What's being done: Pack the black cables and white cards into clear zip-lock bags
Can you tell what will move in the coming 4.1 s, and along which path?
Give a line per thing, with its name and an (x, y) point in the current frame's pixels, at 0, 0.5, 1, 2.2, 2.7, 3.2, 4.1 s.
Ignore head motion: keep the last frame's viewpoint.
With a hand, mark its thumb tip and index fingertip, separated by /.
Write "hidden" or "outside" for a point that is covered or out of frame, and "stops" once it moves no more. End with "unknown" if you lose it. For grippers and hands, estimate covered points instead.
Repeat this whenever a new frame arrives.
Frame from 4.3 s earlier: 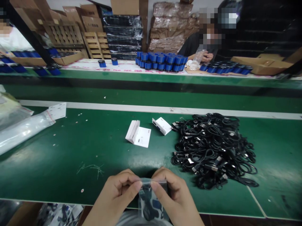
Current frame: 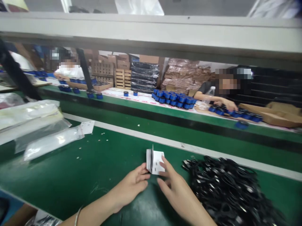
long clear pack of bags: (54, 143) (54, 142) (83, 166) (86, 181) (86, 182) (76, 151) (78, 150)
stack of small clear zip-lock bags: hidden hidden hidden (105, 181) (116, 182) (126, 192) (146, 211)
left hand: (147, 183)/(148, 164) (76, 139)/(78, 129) (87, 177)/(102, 148) (97, 194)/(106, 163) (91, 195)/(107, 163) (83, 154)/(86, 144) (145, 186)/(144, 191)

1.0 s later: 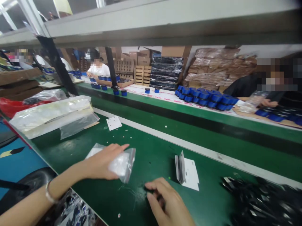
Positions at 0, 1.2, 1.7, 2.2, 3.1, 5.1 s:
long clear pack of bags: (111, 161) (114, 178) (115, 179) (105, 145) stops
stack of small clear zip-lock bags: hidden (131, 181) (143, 185) (154, 199) outside (187, 210)
left hand: (114, 173)/(128, 146) (123, 191)/(133, 163) (118, 191)/(133, 162) (110, 149)/(113, 139) (174, 198)/(173, 202) outside
right hand: (148, 191)/(140, 187) (133, 181)/(139, 169) (145, 183)/(144, 180) unknown

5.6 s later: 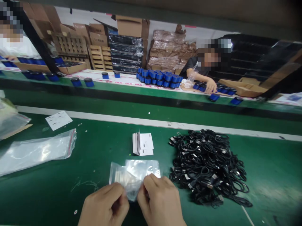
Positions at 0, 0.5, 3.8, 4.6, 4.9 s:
small clear zip-lock bag: (125, 181) (123, 189) (128, 177) (126, 176) (129, 176)
coiled black USB cable: hidden hidden (184, 152) (157, 185) (143, 201)
left hand: (118, 190)/(115, 207) (118, 191)/(110, 212) (138, 188)/(139, 198) (132, 186)/(134, 193) (131, 187)/(136, 193)
right hand: (147, 186)/(143, 199) (136, 124)/(137, 124) (190, 150)/(183, 141) unknown

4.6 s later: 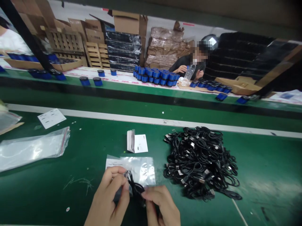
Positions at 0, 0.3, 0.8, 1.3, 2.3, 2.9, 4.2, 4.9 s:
small clear zip-lock bag: (118, 173) (121, 172) (119, 170) (121, 171) (126, 175) (126, 185) (135, 205) (137, 183)
white printed card: (117, 171) (120, 171) (118, 170) (120, 170) (123, 175) (122, 181) (131, 213) (135, 189)
coiled black USB cable: (148, 180) (134, 196) (141, 198) (141, 197) (132, 180) (129, 195) (136, 196) (137, 183)
left hand: (124, 182)/(127, 189) (123, 183)/(128, 189) (122, 180)/(125, 184) (125, 183)/(128, 188) (128, 193)/(134, 200) (129, 199)/(132, 205) (132, 186)/(124, 210) (127, 191)/(129, 193)

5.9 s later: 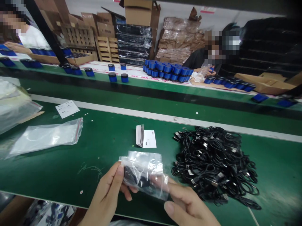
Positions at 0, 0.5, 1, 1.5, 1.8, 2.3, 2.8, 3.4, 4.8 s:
small clear zip-lock bag: (144, 180) (145, 191) (142, 188) (143, 192) (144, 190) (145, 198) (144, 198) (142, 195) (140, 207)
white printed card: (140, 181) (141, 196) (140, 194) (143, 199) (144, 193) (145, 202) (144, 202) hidden (139, 212)
coiled black USB cable: (141, 180) (142, 191) (141, 191) (143, 197) (144, 191) (145, 199) (144, 200) hidden (139, 210)
left hand: (127, 166)/(135, 175) (149, 197)/(149, 191) (145, 185)/(147, 177) (143, 181)/(148, 181) (138, 177)/(139, 184) (135, 178)/(133, 189) (137, 179)/(136, 187) (142, 188)/(147, 192) (136, 188)/(136, 193)
right hand: (163, 204)/(157, 179) (153, 185)/(149, 184) (151, 184)/(149, 191) (148, 182)/(149, 192) (157, 178)/(155, 184) (160, 181)/(162, 195) (156, 181)/(155, 190) (145, 185)/(140, 192) (146, 190)/(147, 201)

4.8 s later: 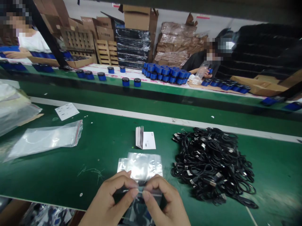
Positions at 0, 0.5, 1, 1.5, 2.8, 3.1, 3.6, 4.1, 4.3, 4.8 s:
small clear zip-lock bag: (141, 207) (134, 211) hidden hidden hidden hidden hidden hidden hidden hidden
white printed card: (140, 213) (134, 217) hidden hidden hidden hidden hidden hidden hidden hidden
coiled black USB cable: (140, 211) (134, 215) hidden hidden hidden hidden hidden hidden hidden hidden
small clear zip-lock bag: hidden hidden hidden hidden (123, 180) (128, 179) (125, 177) (120, 182) (129, 177) (123, 175)
left hand: (137, 189)/(137, 194) (130, 190)/(129, 202) unknown
right hand: (146, 190)/(148, 201) (141, 194)/(142, 206) (142, 179)/(140, 175) (144, 186)/(138, 176) (138, 192)/(137, 200) (132, 197)/(138, 205) (142, 193)/(132, 188) (142, 188)/(138, 187) (145, 186)/(140, 168) (143, 138)/(144, 136)

